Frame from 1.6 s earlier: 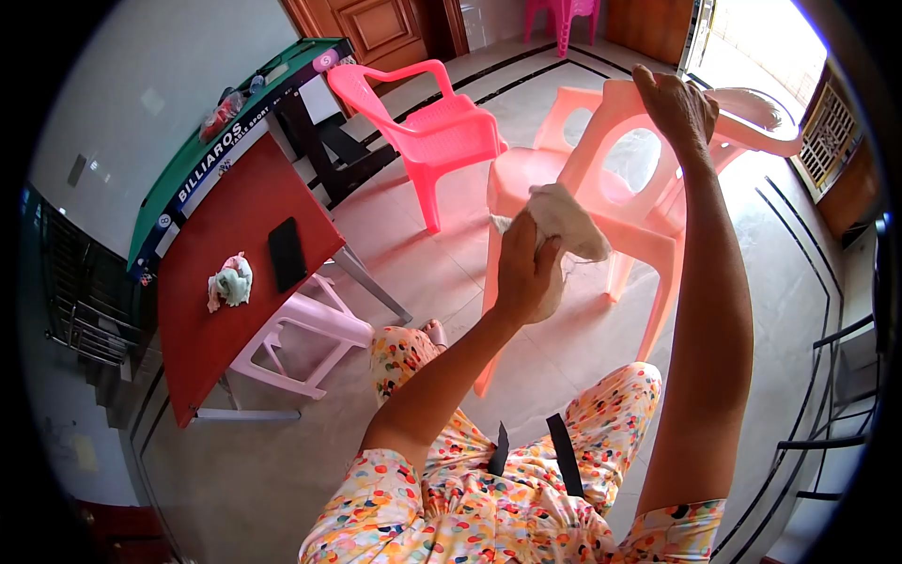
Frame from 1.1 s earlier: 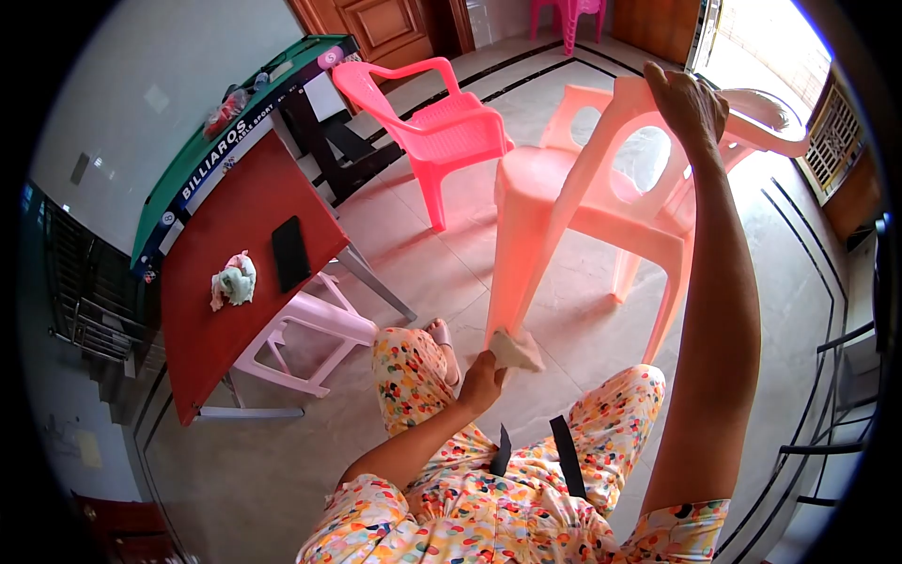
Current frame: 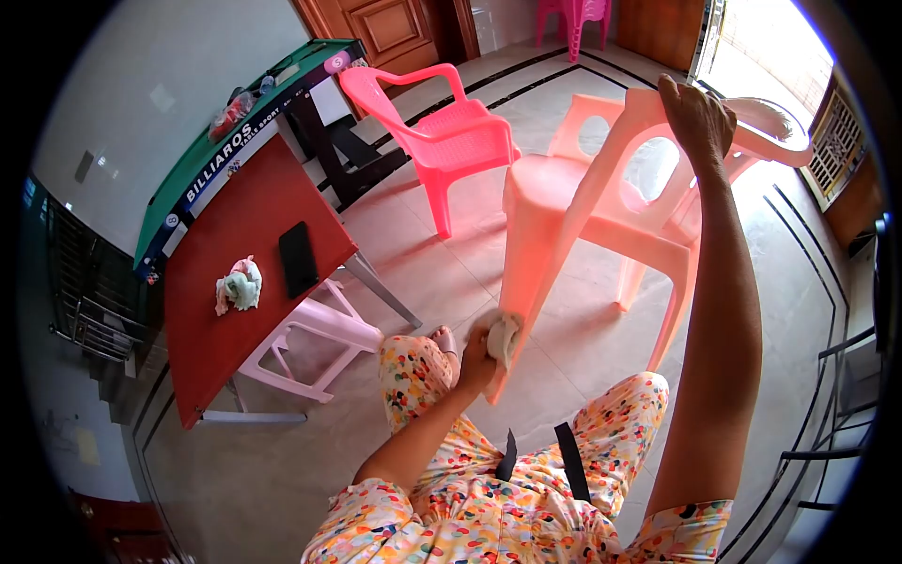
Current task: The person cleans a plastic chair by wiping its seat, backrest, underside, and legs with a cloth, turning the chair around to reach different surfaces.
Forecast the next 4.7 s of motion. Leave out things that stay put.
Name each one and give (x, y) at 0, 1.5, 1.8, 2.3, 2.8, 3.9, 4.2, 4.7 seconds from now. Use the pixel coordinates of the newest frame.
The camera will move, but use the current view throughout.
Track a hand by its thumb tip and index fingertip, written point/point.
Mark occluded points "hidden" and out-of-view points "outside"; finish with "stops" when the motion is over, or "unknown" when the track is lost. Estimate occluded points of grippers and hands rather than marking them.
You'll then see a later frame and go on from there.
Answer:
pale pink plastic armchair: (624, 209) (634, 217) (637, 216) (631, 246) (636, 264) (667, 296) (651, 290) (650, 273)
beige cleaning cloth: (500, 338) (485, 366) (483, 247) (502, 256) (473, 293) (549, 309) (539, 306) (501, 211)
left hand: (501, 349)/(502, 333) (476, 359)/(476, 356) (460, 269)/(463, 247) (485, 277)/(491, 262) (485, 278)/(496, 271) (579, 328)/(578, 312) (563, 326)/(568, 311) (534, 215)/(533, 219)
right hand: (670, 79)/(677, 104) (669, 83)/(674, 111) (671, 91)/(677, 120) (686, 171)/(689, 185) (720, 283)/(715, 270) (745, 397)/(747, 385) (729, 386)/(737, 385) (738, 379)/(744, 384)

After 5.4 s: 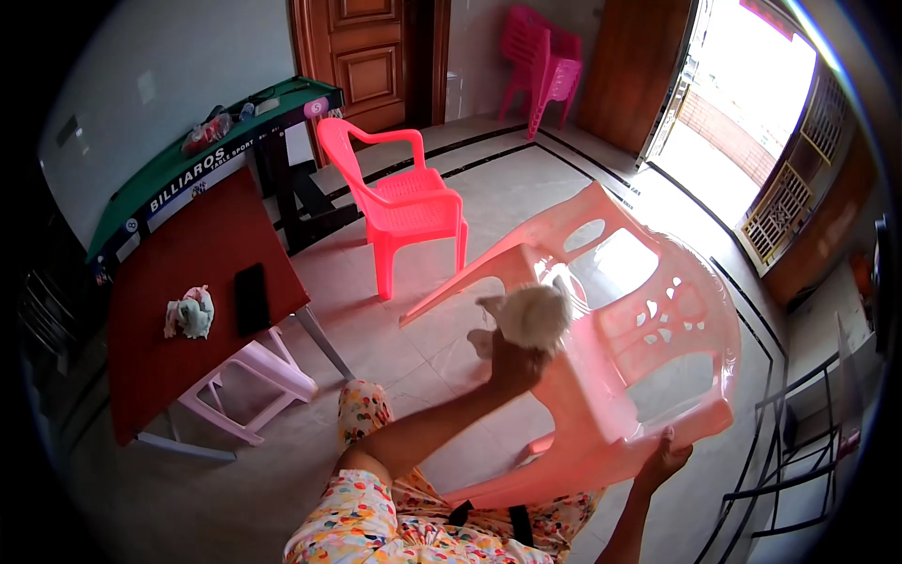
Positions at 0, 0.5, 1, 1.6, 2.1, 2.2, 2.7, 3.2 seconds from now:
pale pink plastic armchair: (595, 345) (595, 346) (604, 336) (601, 337) (603, 340) (603, 339) (616, 338) (615, 344)
beige cleaning cloth: (527, 317) (555, 401) (525, 262) (539, 313) (583, 414) (547, 333) (502, 254) (575, 362)
left hand: (551, 346)/(548, 325) (543, 392)/(550, 373) (522, 270)/(531, 253) (549, 333)/(543, 308) (560, 420)/(571, 408) (542, 338)/(540, 322) (514, 247)/(512, 243) (568, 388)/(575, 370)

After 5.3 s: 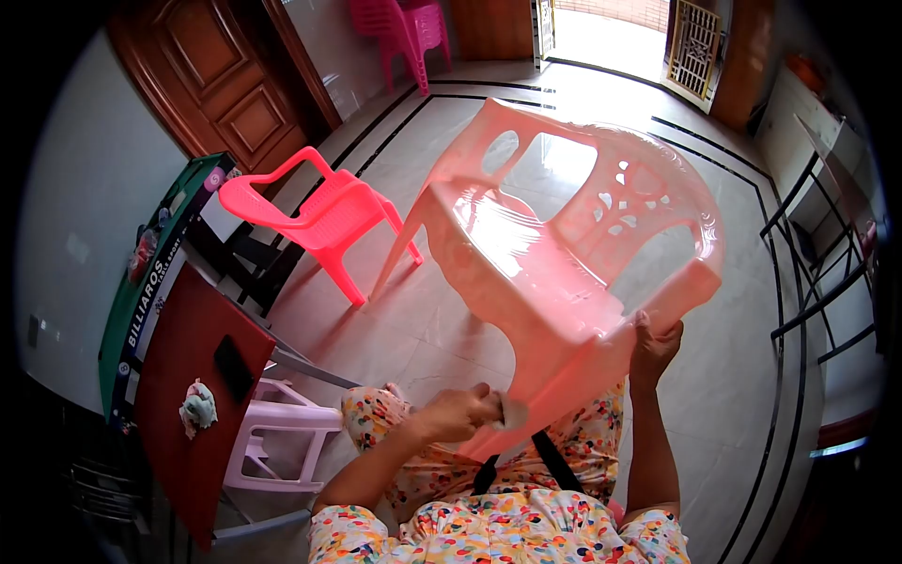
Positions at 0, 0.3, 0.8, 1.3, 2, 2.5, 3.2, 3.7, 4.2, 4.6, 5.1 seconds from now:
beige cleaning cloth: (507, 412) (457, 285) (546, 395) (415, 244) (539, 389) (420, 229) (553, 395) (465, 277) (551, 401) (398, 268) (440, 267)
left hand: (475, 416)/(495, 413) (463, 322)/(470, 299) (532, 416)/(553, 409) (423, 274)/(419, 252) (524, 409)/(547, 398) (428, 267)/(431, 251) (535, 422)/(538, 418) (471, 301)/(478, 291) (550, 436)/(552, 429) (391, 283)/(386, 265) (450, 291)/(447, 276)

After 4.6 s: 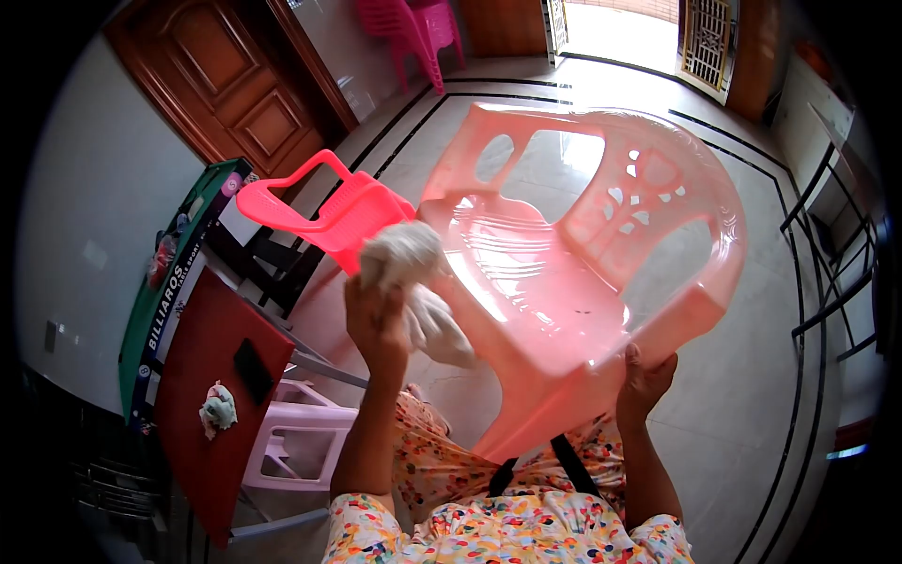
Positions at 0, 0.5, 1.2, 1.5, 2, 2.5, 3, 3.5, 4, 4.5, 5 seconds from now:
pale pink plastic armchair: (560, 254) (557, 251) (547, 250) (542, 245) (525, 263) (529, 272) (500, 281) (492, 281) (498, 282) (508, 279) (510, 280)
beige cleaning cloth: (409, 275) (455, 270) (470, 271) (412, 243) (384, 296) (398, 358) (437, 425) (448, 433) (431, 353) (432, 317) (513, 337)
left hand: (403, 290)/(397, 272) (465, 295)/(462, 280) (471, 290)/(475, 273) (412, 238)/(410, 234) (388, 287)/(390, 298) (386, 318)/(409, 321) (403, 379)/(429, 377) (414, 395)/(432, 401) (409, 340)/(409, 324) (443, 306)/(415, 299) (523, 346)/(513, 325)
right hand: (633, 346)/(651, 344) (641, 339)/(658, 337) (632, 347)/(657, 339) (617, 366)/(648, 353) (682, 370)/(676, 346) (680, 338)/(668, 321) (642, 333)/(636, 304) (640, 326)/(634, 305) (628, 195)/(670, 167) (635, 200)/(667, 175) (637, 202)/(667, 174)

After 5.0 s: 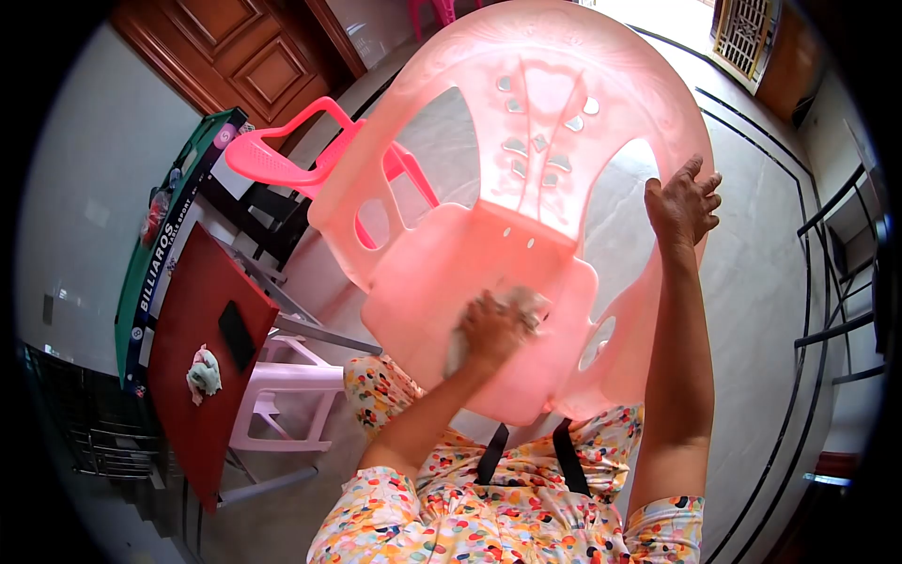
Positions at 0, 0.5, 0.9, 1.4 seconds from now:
beige cleaning cloth: (510, 313) (425, 284) (442, 270) (550, 321)
left hand: (519, 324)/(511, 300) (430, 294)/(420, 280) (451, 282)/(443, 263) (548, 340)/(559, 313)

